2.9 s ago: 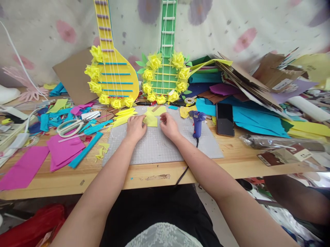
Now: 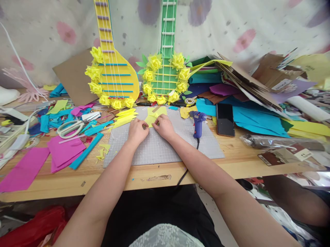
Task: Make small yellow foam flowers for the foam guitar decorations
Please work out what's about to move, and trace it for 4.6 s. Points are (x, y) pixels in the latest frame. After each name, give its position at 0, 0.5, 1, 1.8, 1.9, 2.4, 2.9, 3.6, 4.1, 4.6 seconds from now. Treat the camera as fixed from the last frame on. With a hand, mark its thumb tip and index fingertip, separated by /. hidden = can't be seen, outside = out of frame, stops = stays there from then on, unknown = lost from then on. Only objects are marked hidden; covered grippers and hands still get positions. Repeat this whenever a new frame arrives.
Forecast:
left hand: (147, 127)/(148, 127) (149, 126)/(150, 125) (150, 126)/(150, 125) (152, 126)/(150, 125) (150, 125)/(150, 124) (140, 122)/(143, 117) (140, 127)/(146, 118) (140, 128)/(147, 116) (142, 127)/(148, 117) (143, 128)/(148, 117)
right hand: (154, 124)/(155, 125) (155, 123)/(155, 124) (161, 124)/(156, 122) (225, 126)/(226, 119) (226, 126)/(226, 119) (229, 130)/(225, 125) (232, 129)/(230, 116) (233, 131)/(232, 121) (230, 131)/(228, 124) (220, 121)/(218, 111)

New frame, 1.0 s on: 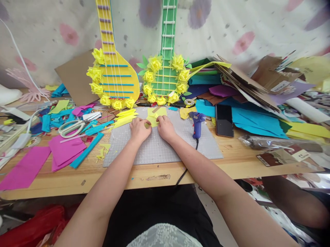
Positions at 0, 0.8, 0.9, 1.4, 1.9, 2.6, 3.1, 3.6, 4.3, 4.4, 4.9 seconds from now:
left hand: (150, 126)/(150, 125) (151, 126)/(150, 125) (150, 125)/(150, 124) (140, 122)/(143, 117) (139, 127)/(146, 118) (140, 128)/(147, 117) (142, 128)/(147, 117) (143, 128)/(148, 117) (147, 127)/(152, 121) (148, 127)/(153, 121) (149, 126)/(155, 122)
right hand: (160, 125)/(155, 122) (224, 127)/(224, 120) (224, 127)/(224, 120) (228, 131)/(224, 126) (231, 130)/(228, 117) (231, 132)/(231, 122) (228, 132)/(227, 125) (218, 122)/(216, 112) (166, 125)/(161, 119) stops

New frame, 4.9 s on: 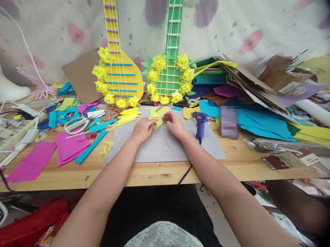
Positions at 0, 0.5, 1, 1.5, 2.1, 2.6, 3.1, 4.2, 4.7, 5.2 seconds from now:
left hand: (152, 125)/(158, 121) (153, 124)/(158, 118) (152, 124)/(157, 117) (152, 124)/(157, 119) (153, 123)/(156, 120) (153, 127)/(156, 122) (154, 127)/(154, 121) (155, 126)/(152, 121) (149, 125)/(152, 120) (145, 124)/(148, 117)
right hand: (168, 123)/(165, 116) (161, 125)/(158, 118) (159, 126)/(157, 117) (159, 128)/(157, 118) (158, 127)/(155, 119) (157, 127)/(156, 119) (158, 127)/(155, 119) (161, 124)/(156, 119) (159, 124)/(156, 118) (157, 127)/(155, 119)

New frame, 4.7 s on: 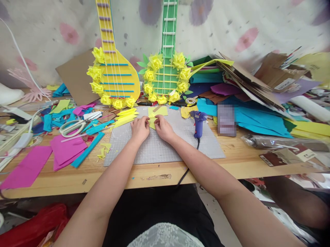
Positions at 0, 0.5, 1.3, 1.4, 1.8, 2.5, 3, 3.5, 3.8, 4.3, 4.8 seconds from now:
left hand: (147, 125)/(149, 120) (142, 125)/(146, 117) (151, 124)/(153, 123) (151, 126)/(154, 120) (150, 126)/(151, 121) (149, 124)/(148, 117) (148, 124)/(148, 120) (151, 124)/(152, 124) (153, 124)/(152, 124) (150, 125)/(147, 114) (145, 120)/(146, 115)
right hand: (157, 125)/(154, 118) (155, 127)/(152, 119) (163, 124)/(156, 118) (165, 124)/(158, 118) (164, 125)/(158, 118) (161, 123)/(159, 117) (161, 122)/(160, 122) (160, 122)/(158, 121) (157, 123)/(158, 121) (163, 122)/(159, 119) (166, 120)/(165, 116)

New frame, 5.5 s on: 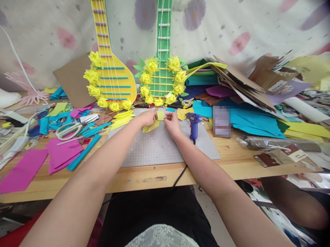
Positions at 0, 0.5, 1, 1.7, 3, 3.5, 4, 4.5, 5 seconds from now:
left hand: (152, 122)/(157, 120) (140, 120)/(140, 116) (144, 129)/(144, 120) (144, 125)/(143, 119) (145, 126)/(148, 126) (148, 126)/(148, 126) (140, 127)/(144, 121) (148, 124)/(146, 123) (150, 128)/(148, 125)
right hand: (165, 120)/(167, 115) (160, 123)/(159, 116) (158, 125)/(153, 118) (158, 126)/(156, 118) (157, 125)/(154, 124) (155, 126)/(154, 123) (159, 126)/(155, 122) (156, 124)/(154, 121) (157, 127)/(153, 122)

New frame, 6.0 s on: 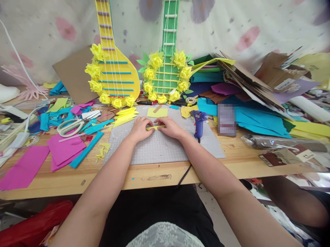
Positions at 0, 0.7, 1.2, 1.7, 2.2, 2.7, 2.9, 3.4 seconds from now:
small yellow foam sheet: (154, 128) (152, 120) (150, 118) (149, 117) (150, 118) (148, 118) (148, 118) (143, 117)
left hand: (154, 129)/(152, 127) (152, 121)/(148, 118) (155, 120)/(150, 118) (151, 119)/(145, 115) (153, 119)/(146, 116) (154, 119)/(147, 117) (153, 119)/(147, 117) (152, 116)/(145, 113)
right hand: (159, 128)/(155, 124) (157, 122)/(158, 117) (156, 121)/(156, 115) (155, 121)/(159, 116) (158, 119)/(158, 117) (155, 118)/(157, 120) (154, 119)/(156, 120) (151, 119)/(153, 121)

